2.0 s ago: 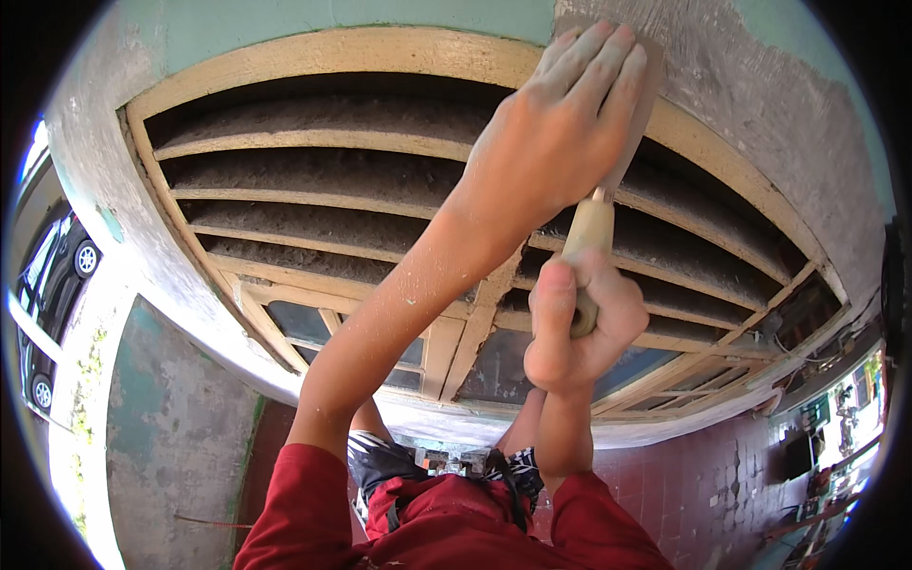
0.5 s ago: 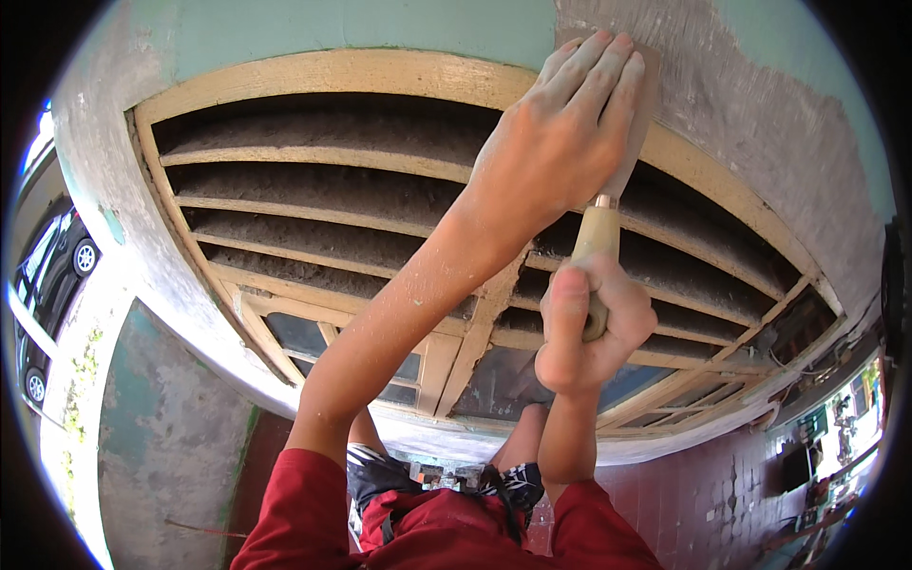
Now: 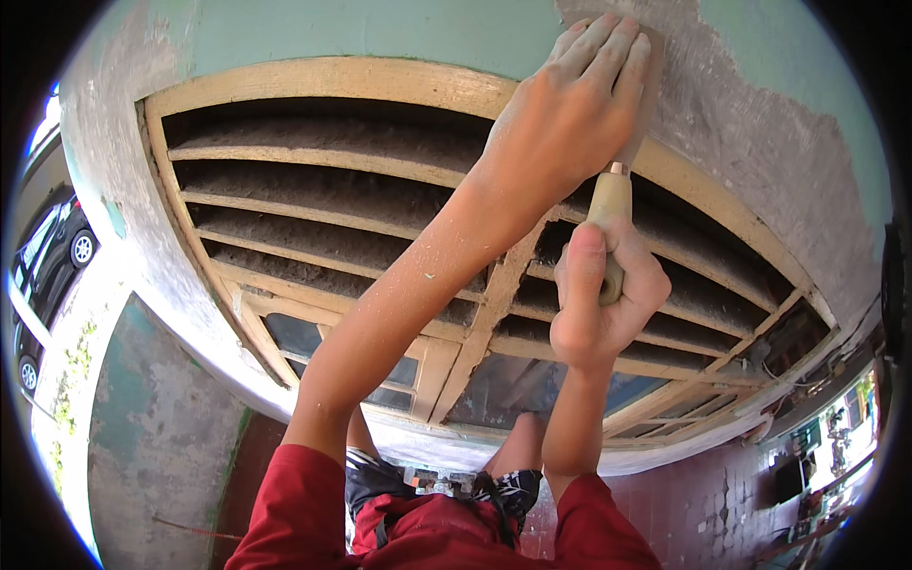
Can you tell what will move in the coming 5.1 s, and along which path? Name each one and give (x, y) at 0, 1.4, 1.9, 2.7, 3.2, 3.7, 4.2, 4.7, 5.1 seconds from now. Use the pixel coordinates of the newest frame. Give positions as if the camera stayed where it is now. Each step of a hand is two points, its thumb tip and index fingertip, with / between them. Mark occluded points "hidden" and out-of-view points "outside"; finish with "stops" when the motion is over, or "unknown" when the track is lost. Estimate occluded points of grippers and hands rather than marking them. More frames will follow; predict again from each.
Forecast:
metal paint scraper with cream handle: (621, 158) (591, 235) (580, 246) (569, 263) (563, 250) stops
left hand: (624, 102)/(633, 48) (614, 166)/(626, 113) (600, 188)/(614, 135) (599, 194)/(612, 154) (596, 184)/(612, 146) (596, 181)/(612, 143) (594, 177)/(612, 140) (577, 186)/(612, 145) (593, 180)/(613, 141)
right hand: (581, 229)/(572, 276) (535, 302)/(538, 313) (516, 312)/(521, 326) (507, 331)/(508, 339) (512, 319)/(505, 337) stops

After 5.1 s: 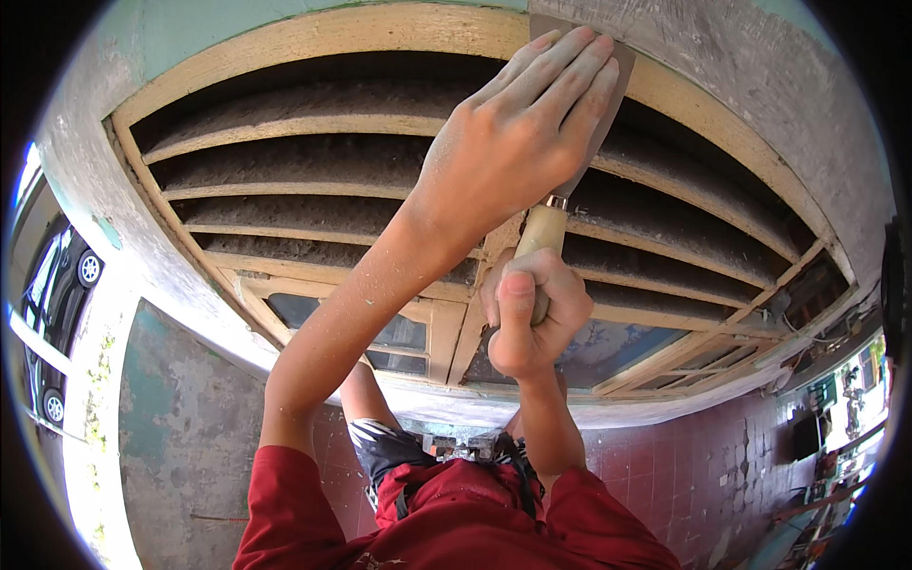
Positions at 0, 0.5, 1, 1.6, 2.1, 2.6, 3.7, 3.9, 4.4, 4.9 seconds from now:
metal paint scraper with cream handle: (561, 188) (568, 199) (574, 212) (648, 129) (649, 114) (656, 120) (653, 117) (637, 107) (631, 127) (628, 106)
left hand: (589, 111)/(607, 64) (592, 128)/(613, 82) (516, 267)/(534, 229) (481, 445)/(495, 424) (459, 439)/(469, 418) stops
right hand: (509, 272)/(504, 292) (524, 279)/(512, 276) (566, 273)/(574, 233) (665, 181)/(662, 142) (669, 164)/(660, 127) (675, 168)/(666, 127) (678, 164)/(667, 125) (664, 148)/(643, 108) (656, 163)/(637, 123) (655, 148)/(640, 109)

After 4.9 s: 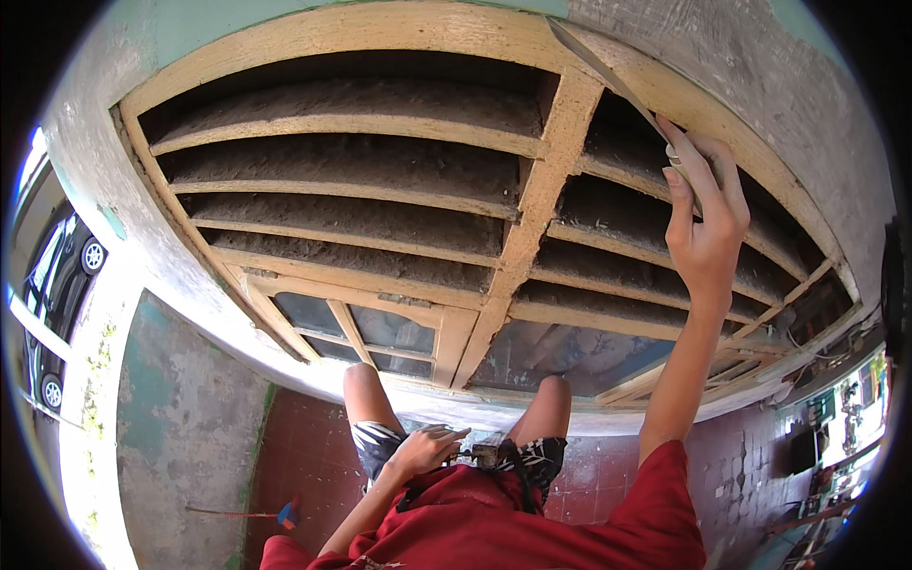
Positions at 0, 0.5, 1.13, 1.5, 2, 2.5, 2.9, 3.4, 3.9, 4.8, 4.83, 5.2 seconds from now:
metal paint scraper with cream handle: (654, 121) (649, 118) (647, 115) (647, 113) (634, 119) (623, 102) (550, 86) (634, 101) (651, 114) (646, 110) (646, 109) (634, 105)
right hand: (678, 165)/(666, 126) (672, 161)/(656, 117) (680, 158)/(657, 112) (678, 157)/(654, 109) (669, 165)/(641, 115) (657, 145)/(629, 96) (610, 135)/(572, 85) (666, 155)/(649, 110) (672, 164)/(659, 120) (666, 157)/(654, 115) (667, 155)/(656, 113) (654, 152)/(643, 110)

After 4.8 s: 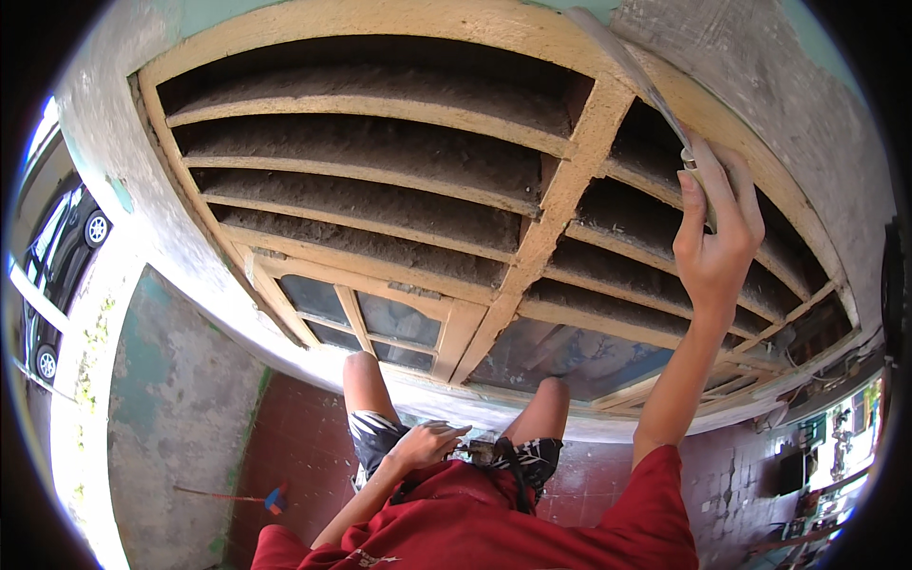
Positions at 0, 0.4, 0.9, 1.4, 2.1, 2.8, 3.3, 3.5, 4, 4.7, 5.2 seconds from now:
metal paint scraper with cream handle: (671, 120) (660, 115) (646, 117) (630, 103) (639, 109) (625, 96) (602, 101) (668, 173) (668, 183) (637, 184) (639, 181)
left hand: (457, 444)/(470, 425) (458, 444)/(471, 424) (458, 444)/(470, 426) (457, 442)/(469, 424) (460, 443)/(473, 425) (459, 441)/(471, 420) (463, 428)/(476, 409) (463, 393)/(475, 370) (624, 191)/(681, 141) (648, 121)/(688, 70) (651, 79)/(690, 35)
right hand: (687, 165)/(681, 125) (675, 162)/(668, 120) (660, 166)/(655, 120) (647, 154)/(634, 109) (659, 158)/(649, 114) (645, 150)/(634, 103) (631, 160)/(625, 113) (650, 223)/(659, 178) (654, 219)/(652, 167) (628, 223)/(629, 161) (625, 237)/(654, 159)

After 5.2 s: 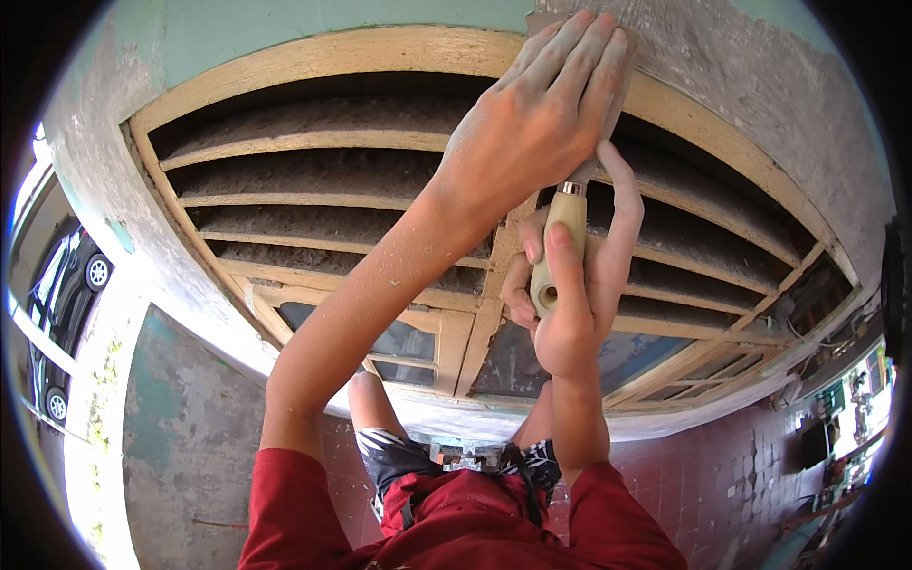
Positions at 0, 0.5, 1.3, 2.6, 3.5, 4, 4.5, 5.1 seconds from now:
metal paint scraper with cream handle: (579, 171) (584, 176) (594, 169) (590, 164) (590, 160) (581, 168) (592, 139) (602, 157)
left hand: (583, 73)/(608, 22) (606, 101)/(620, 46) (608, 93)/(616, 30) (600, 82)/(610, 22) (600, 84)/(614, 25) (594, 87)/(603, 28) (599, 69)/(608, 6) (597, 75)/(606, 16)
right hand: (566, 224)/(593, 148) (561, 231)/(531, 233) (572, 229)/(538, 237) (567, 224)/(529, 233) (570, 218)/(535, 222) (565, 219)/(523, 224) (581, 198)/(539, 200) (593, 211)/(552, 214)

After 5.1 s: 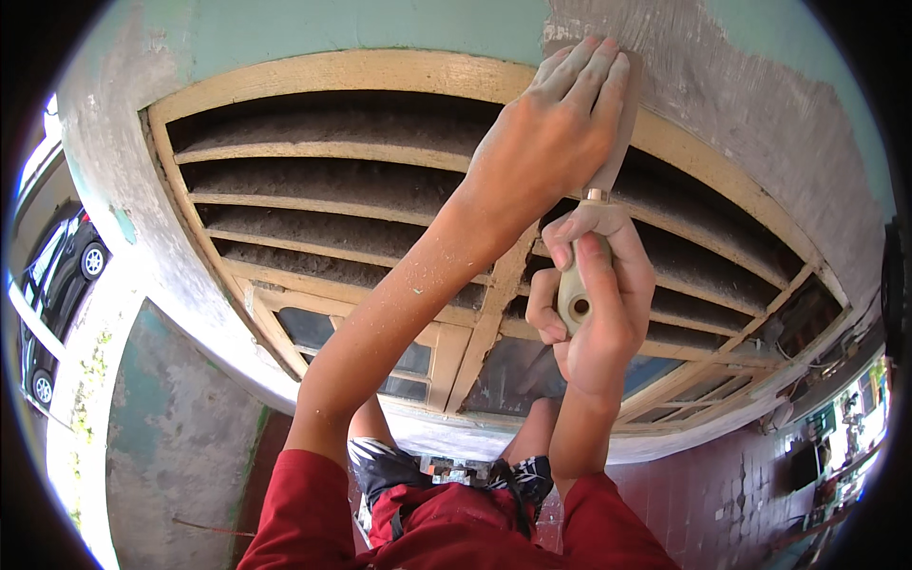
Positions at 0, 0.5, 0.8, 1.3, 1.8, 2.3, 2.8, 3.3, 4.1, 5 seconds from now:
metal paint scraper with cream handle: (601, 182) (599, 164) (597, 161) (594, 176) (594, 171) (600, 145) (600, 160) (609, 140) (604, 133) (598, 136)
left hand: (601, 107)/(613, 53) (599, 107)/(612, 51) (598, 106)/(610, 52) (598, 107)/(615, 57) (595, 98)/(609, 42) (596, 81)/(612, 15) (599, 84)/(615, 28) (598, 75)/(612, 26) (596, 64)/(608, 4) (593, 72)/(610, 8)
right hand: (592, 230)/(557, 231) (588, 218)/(553, 221) (587, 216)/(551, 218) (584, 221)/(548, 223) (586, 218)/(547, 214) (590, 194)/(548, 191) (594, 204)/(552, 200) (604, 187)/(558, 183) (596, 176)/(550, 170) (588, 186)/(542, 182)

